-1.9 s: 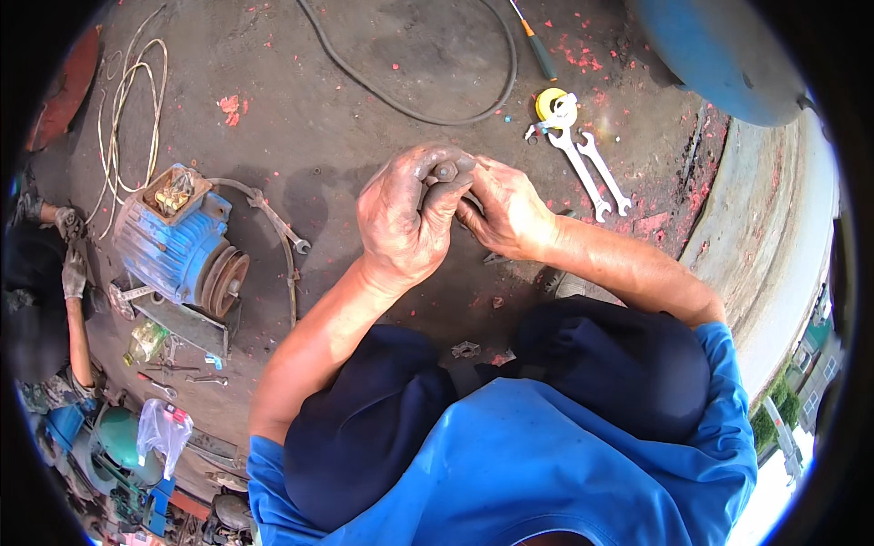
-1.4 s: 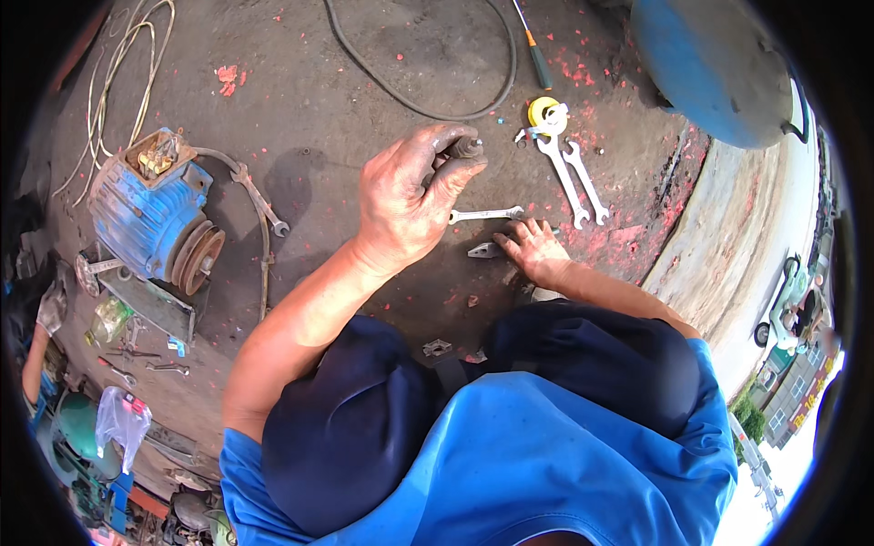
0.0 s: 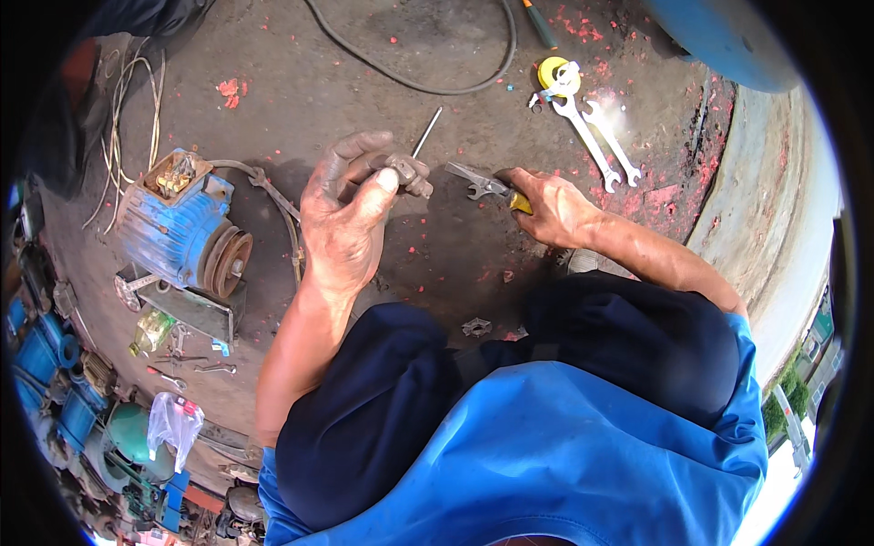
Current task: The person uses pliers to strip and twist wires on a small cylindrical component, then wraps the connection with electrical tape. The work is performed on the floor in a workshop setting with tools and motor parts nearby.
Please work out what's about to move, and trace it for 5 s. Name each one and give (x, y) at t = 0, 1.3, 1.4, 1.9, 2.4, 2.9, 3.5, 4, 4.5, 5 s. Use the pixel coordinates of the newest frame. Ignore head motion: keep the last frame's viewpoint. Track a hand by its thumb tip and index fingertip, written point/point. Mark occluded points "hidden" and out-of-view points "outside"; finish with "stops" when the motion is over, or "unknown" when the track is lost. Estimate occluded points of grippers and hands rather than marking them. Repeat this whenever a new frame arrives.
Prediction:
small threaded metal fitting: (407, 175) (438, 227) (454, 213) (439, 200) (448, 208) (450, 201) (450, 205) (432, 201) (418, 190) (448, 155)
pliers with green and yellow handles: (505, 192) (570, 180) (570, 180) (570, 180) (570, 180) (570, 180) (570, 180) (570, 180) (512, 185) (524, 185)
left hand: (389, 182)/(393, 155) (448, 208)/(440, 225) (435, 199)/(430, 228) (450, 214)/(430, 196) (462, 223)/(451, 195) (461, 220)/(453, 192) (467, 219)/(460, 201) (445, 206)/(434, 193) (408, 187)/(416, 180) (424, 198)/(421, 169)
right hand: (521, 215)/(505, 180) (474, 239)/(494, 212) (468, 236)/(490, 210) (464, 201)/(470, 199) (473, 213)/(465, 205) (476, 208)/(475, 204) (465, 201)/(470, 222) (481, 180)/(487, 182) (506, 212)/(511, 207) (536, 151)/(541, 142)

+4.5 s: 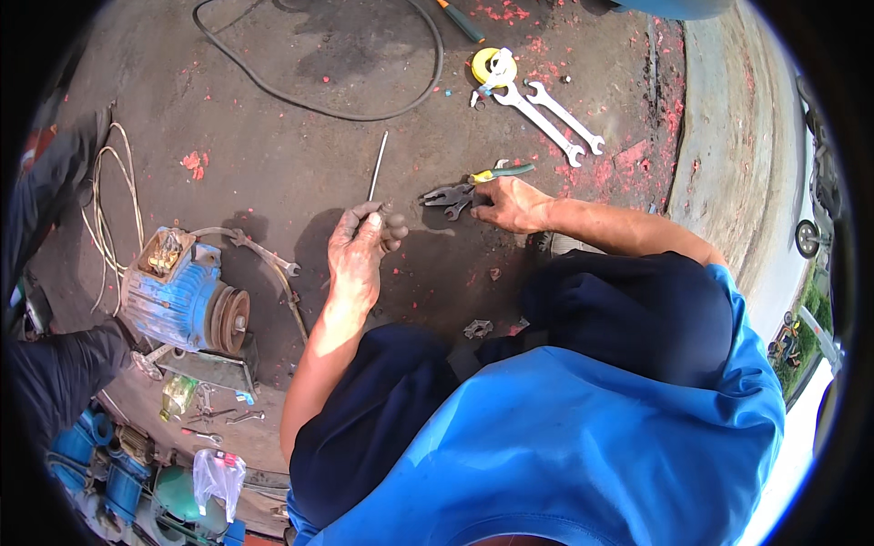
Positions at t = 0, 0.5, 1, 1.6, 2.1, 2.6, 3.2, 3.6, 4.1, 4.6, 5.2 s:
small threaded metal fitting: (384, 214) (405, 173) (398, 173) (428, 176) (407, 185) (414, 195) (419, 220) hidden hidden hidden hidden
red and blue cylindrical cap: (474, 98) (474, 98) (474, 98) (474, 98) (480, 97) (438, 177) (435, 209) (430, 220) (436, 219) (418, 214) (390, 216)
left hand: (372, 214)/(380, 205) (392, 221)/(384, 192) (387, 203)/(401, 182) (412, 176)/(425, 160) (410, 208)/(407, 172) (417, 213)/(404, 187) (417, 231)/(403, 214) (412, 233)/(401, 214) (425, 242)/(414, 226) (425, 231)/(415, 202) (387, 223)/(393, 204)
right hand: (476, 212)/(481, 206) (492, 145)/(496, 135) (489, 123)/(489, 102) (487, 159)/(477, 153) (490, 102)/(490, 85) (448, 181)/(438, 181) (446, 222)/(436, 207) (444, 236)/(443, 213) (443, 236)/(443, 220) (442, 213)/(431, 200) (451, 189)/(436, 182)

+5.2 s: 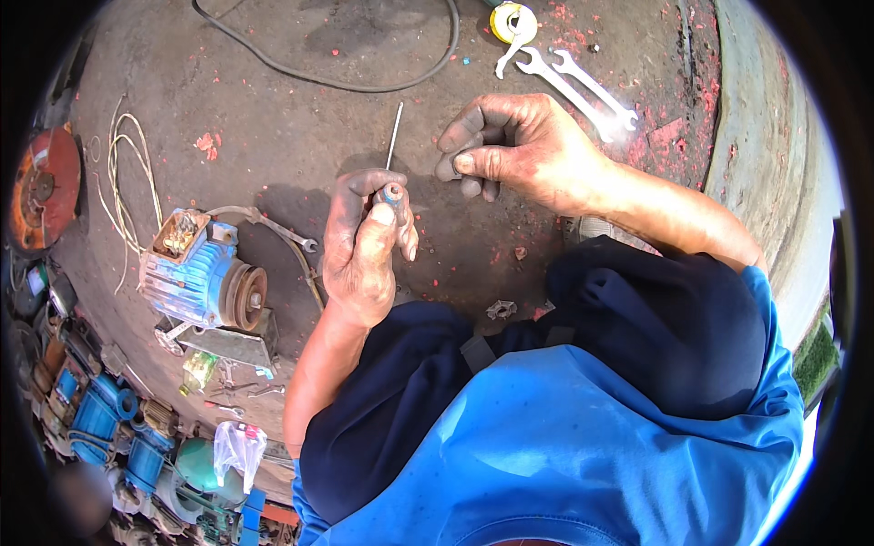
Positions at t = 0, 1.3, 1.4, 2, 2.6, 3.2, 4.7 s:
red and blue cylindrical cap: (391, 194) (388, 175) (389, 175) (379, 213) (385, 235) (384, 232) (392, 237)
small blue ring: hidden (442, 178) (442, 178) (439, 175) (436, 191) (434, 190) (444, 204)
left hand: (386, 202)/(395, 181) (372, 208)/(398, 157) (369, 208)/(398, 157) (402, 207)/(400, 195) (427, 212)/(421, 196) (426, 209)/(414, 192) (432, 220)/(426, 210)
right hand: (459, 163)/(444, 156) (447, 180)/(433, 162) (447, 180)/(433, 161) (444, 174)/(441, 166) (434, 189)/(435, 186) (440, 188)/(438, 184) (446, 203)/(442, 195)

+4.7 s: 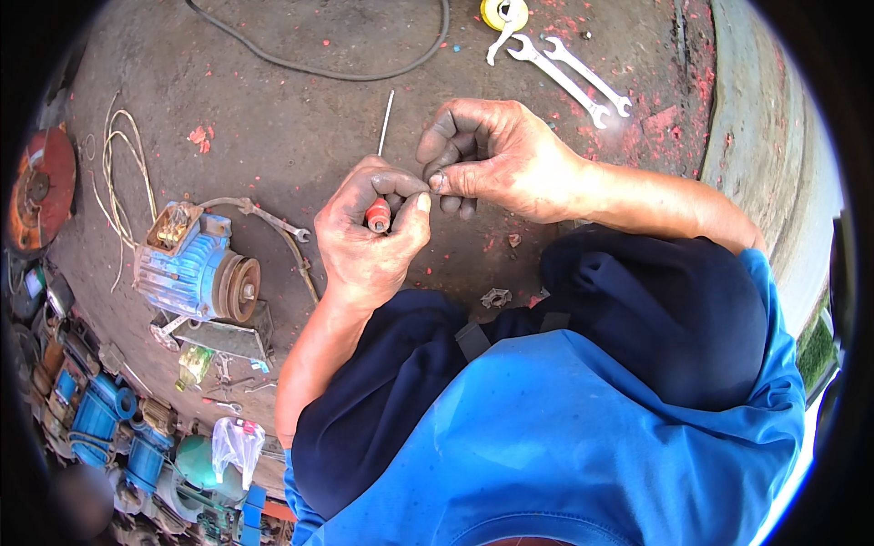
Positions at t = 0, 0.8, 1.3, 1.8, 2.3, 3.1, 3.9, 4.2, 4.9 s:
red and blue cylindrical cap: (378, 216) (398, 234) (400, 241) (400, 247) (401, 247) (391, 190) (416, 175) (407, 182) (414, 176)
small blue ring: (432, 184) (433, 186) (434, 198) (435, 206) (439, 209) (448, 182) (446, 172) (440, 174) (432, 171)
left hand: (420, 201)/(414, 190) (423, 200)/(424, 189) (427, 208)/(426, 205) (429, 219)/(429, 213) (427, 219)/(430, 214) (404, 213)/(395, 165) (411, 195)/(414, 154) (408, 193)/(406, 163) (405, 186)/(413, 173)
right hand: (434, 182)/(430, 176) (446, 196)/(426, 181) (453, 204)/(429, 194) (458, 218)/(434, 204) (455, 219)/(439, 204) (471, 191)/(449, 176) (467, 183)/(450, 160) (460, 181)/(449, 160) (452, 177)/(447, 159)

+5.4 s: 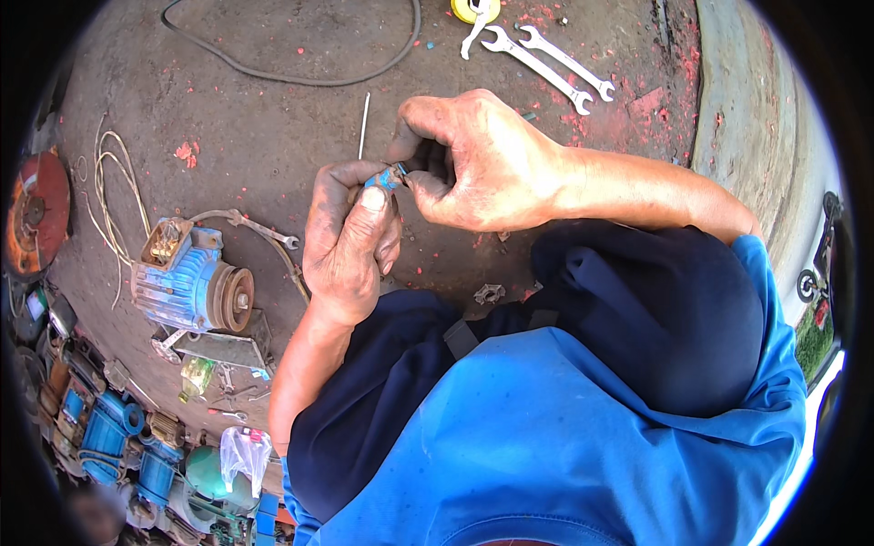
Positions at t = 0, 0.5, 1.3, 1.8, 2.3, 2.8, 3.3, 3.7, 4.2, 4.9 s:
small threaded metal fitting: hidden hidden hidden (359, 199) (379, 192) (378, 192) (375, 197) (373, 203) (371, 198) (353, 212)
red and blue cylindrical cap: (384, 179) (387, 180) (388, 181) (385, 187) (403, 178) (399, 178) (397, 182) (397, 189) (396, 188) (360, 223)
small blue ring: (402, 172) (404, 174) (404, 175) (404, 181) (404, 189) (394, 184) (392, 189) (390, 195) (389, 194) (397, 184)
left hand: (371, 190)/(385, 176) (380, 191)/(383, 174) (379, 194)/(385, 177) (389, 203)/(372, 171) (391, 207)/(378, 176) (376, 207)/(369, 193) (379, 201)/(377, 192) (392, 212)/(374, 186) (378, 211)/(375, 192) (396, 211)/(385, 199)
right hand: (424, 179)/(418, 157) (427, 184)/(420, 160) (427, 185)/(423, 161) (448, 198)/(399, 179) (410, 190)/(390, 178) (404, 191)/(401, 175) (409, 199)/(405, 180) (413, 206)/(419, 186) (413, 202)/(400, 178) (406, 193)/(405, 174)

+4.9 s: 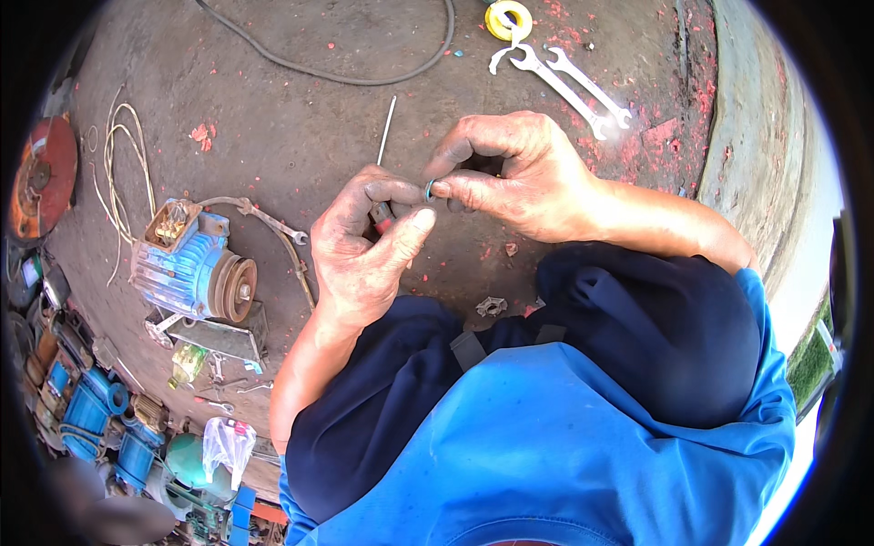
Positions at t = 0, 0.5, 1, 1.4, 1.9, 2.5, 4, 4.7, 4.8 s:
small threaded metal fitting: (380, 213) hidden hidden hidden hidden hidden hidden (350, 181) (358, 177)
red and blue cylindrical cap: (386, 225) (389, 231) (392, 236) hidden hidden hidden hidden (369, 181) (381, 175)
small blue ring: (429, 190) (421, 190) (426, 199) hidden hidden hidden hidden (444, 170) (448, 168)
left hand: (423, 216)/(413, 204) (425, 207)/(422, 202) (421, 215)/(420, 209) (442, 215)/(433, 203) (445, 207)/(434, 195) (447, 204)/(436, 192) (441, 201)/(425, 190) (387, 192)/(373, 154) (386, 181)/(377, 154)
right hand: (438, 200)/(437, 181) (444, 203)/(434, 187) (449, 210)/(427, 189) (462, 202)/(453, 185) (460, 188)/(454, 171) (461, 185)/(452, 171) (446, 188)/(442, 170) (458, 184)/(440, 163) (460, 178)/(441, 156)

